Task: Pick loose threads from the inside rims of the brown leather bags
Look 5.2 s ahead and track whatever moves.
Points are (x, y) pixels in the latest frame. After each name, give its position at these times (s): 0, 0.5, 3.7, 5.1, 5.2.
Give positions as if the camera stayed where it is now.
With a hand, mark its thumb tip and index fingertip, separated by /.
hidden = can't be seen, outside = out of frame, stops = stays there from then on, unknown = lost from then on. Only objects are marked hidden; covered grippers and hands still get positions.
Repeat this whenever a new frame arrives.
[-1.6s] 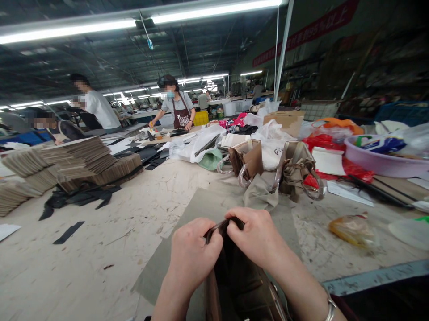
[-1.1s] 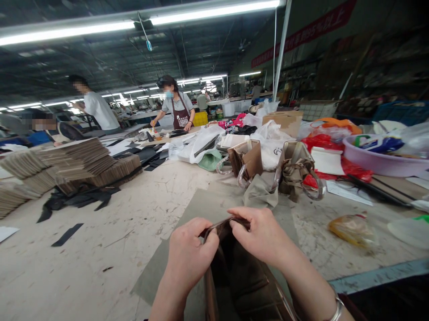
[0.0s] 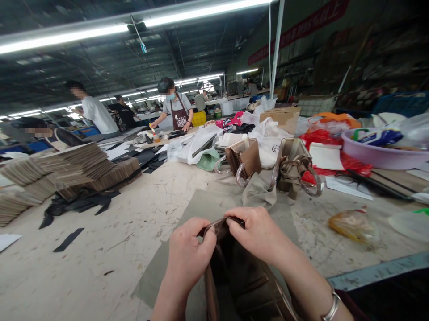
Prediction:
brown leather bag: (241, 278) (238, 282) (225, 305) (209, 257) (214, 262)
left hand: (208, 229)/(213, 234) (209, 231)/(215, 232) (154, 249)/(158, 245) (179, 254)/(196, 225) (186, 254)/(197, 228)
right hand: (233, 220)/(221, 221) (222, 224)/(216, 227) (253, 301)/(246, 236) (224, 231)/(213, 219) (213, 222)/(202, 218)

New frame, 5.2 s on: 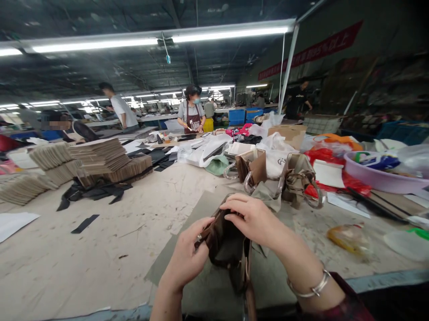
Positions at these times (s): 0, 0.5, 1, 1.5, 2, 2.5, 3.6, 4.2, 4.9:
brown leather bag: (229, 248) (233, 252) (236, 258) (238, 260) (238, 261) (238, 262) (236, 259) stops
left hand: (203, 241)/(215, 220) (203, 238)/(207, 233) (204, 240)/(207, 243) (205, 243)/(216, 240) (210, 243)/(216, 237) (212, 243)/(219, 238) stops
right hand: (231, 215)/(221, 211) (229, 227)/(230, 234) (236, 236)/(235, 247) (236, 238)/(225, 244) (238, 240)/(224, 240) (238, 243)/(226, 245) (230, 237)/(227, 246) (230, 239)/(231, 248) (228, 240)/(221, 241)

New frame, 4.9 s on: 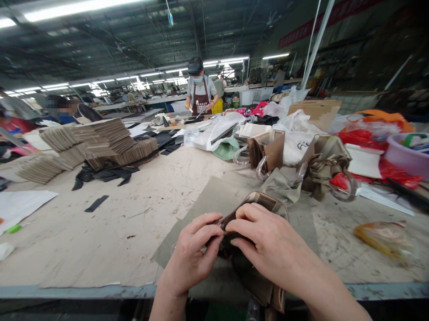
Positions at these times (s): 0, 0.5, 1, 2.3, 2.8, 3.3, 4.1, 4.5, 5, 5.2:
brown leather bag: (245, 260) (244, 261) (245, 260) (243, 252) (243, 249) (244, 247) (244, 246) (252, 241) stops
left hand: (217, 237)/(225, 235) (218, 238)/(227, 236) (217, 237)/(226, 235) (221, 233)/(218, 206) (218, 227)/(214, 202) (216, 226)/(213, 202) (229, 225)/(232, 218) (230, 224)/(230, 221) (229, 224)/(230, 223) (231, 225)/(231, 224)
right hand: (238, 236)/(230, 236) (232, 235)/(232, 241) (235, 234)/(229, 238) (235, 221)/(237, 232) (236, 215)/(238, 225) (236, 213)/(238, 223) (239, 214)/(243, 223) (250, 206)/(253, 214) (251, 206)/(254, 214) (251, 206)/(253, 204)

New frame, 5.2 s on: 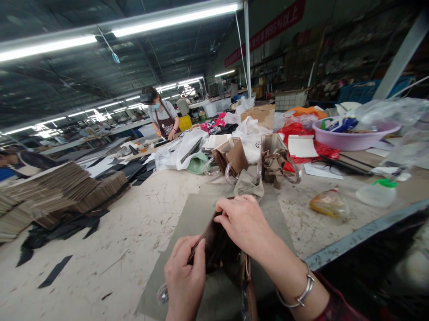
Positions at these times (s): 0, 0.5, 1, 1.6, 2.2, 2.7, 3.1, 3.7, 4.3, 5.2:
brown leather bag: (225, 250) (227, 251) (230, 247) (230, 245) (229, 243) (229, 240) (225, 237) (222, 248) (218, 261) (206, 262)
left hand: (202, 243)/(204, 241) (211, 223)/(209, 237) (211, 222)/(213, 233) (216, 216)/(216, 229) (218, 209)/(222, 209) (218, 203)/(215, 215) (214, 197)/(213, 206) unknown
right hand: (217, 217)/(218, 215) (223, 213)/(221, 213) (228, 207)/(228, 207) (228, 205)/(227, 205) (231, 202)/(226, 198) (236, 199)/(225, 181) (244, 194)/(238, 178) (232, 275)/(224, 212) (254, 221)/(234, 205) (220, 224)/(216, 227)

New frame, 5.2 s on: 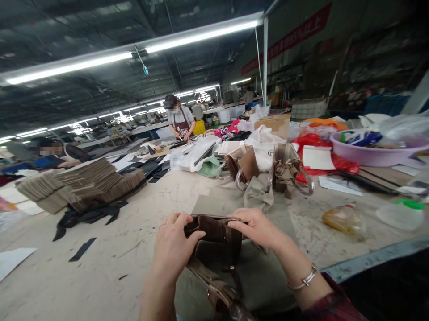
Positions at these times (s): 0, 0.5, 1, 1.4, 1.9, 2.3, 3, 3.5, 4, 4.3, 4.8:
brown leather bag: (214, 256) (209, 256) (213, 255) (212, 254) (212, 255) (212, 255) (220, 253) (227, 254) (231, 255) (231, 254) (230, 251)
left hand: (198, 229)/(193, 223) (186, 234)/(187, 244) (192, 227)/(192, 240) (191, 225)/(190, 238) (192, 226)/(190, 239) (192, 226)/(191, 240) (202, 229)/(206, 235) (213, 222)/(213, 217) (222, 225)/(225, 232) (222, 225)/(225, 229) (215, 228)/(219, 236)
right hand: (230, 223)/(226, 226) (234, 221)/(239, 232) (233, 224)/(226, 226) (231, 223)/(226, 220) (225, 224)/(220, 225) (225, 220)/(221, 221) (223, 225)/(218, 220) (229, 221)/(227, 222) (235, 218)/(231, 220) stops

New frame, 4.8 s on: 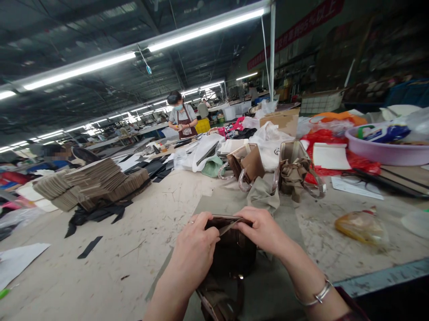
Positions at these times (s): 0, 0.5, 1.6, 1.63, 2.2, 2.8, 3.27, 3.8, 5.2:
brown leather bag: (229, 260) (226, 262) (222, 266) (222, 265) (224, 266) (228, 262) (227, 262) (227, 261) (222, 267)
left hand: (213, 235)/(217, 243) (217, 238)/(221, 246) (212, 236)/(213, 246) (211, 234)/(212, 243) (213, 233)/(214, 240) (209, 225)/(213, 229) stops
right hand: (238, 223)/(231, 226) (235, 225)/(225, 217) (228, 237)/(229, 243) (229, 236)/(229, 241) (230, 240)/(233, 245) (231, 227)/(226, 218) (231, 227)/(224, 226) (231, 231)/(226, 225) (220, 226)/(222, 231)

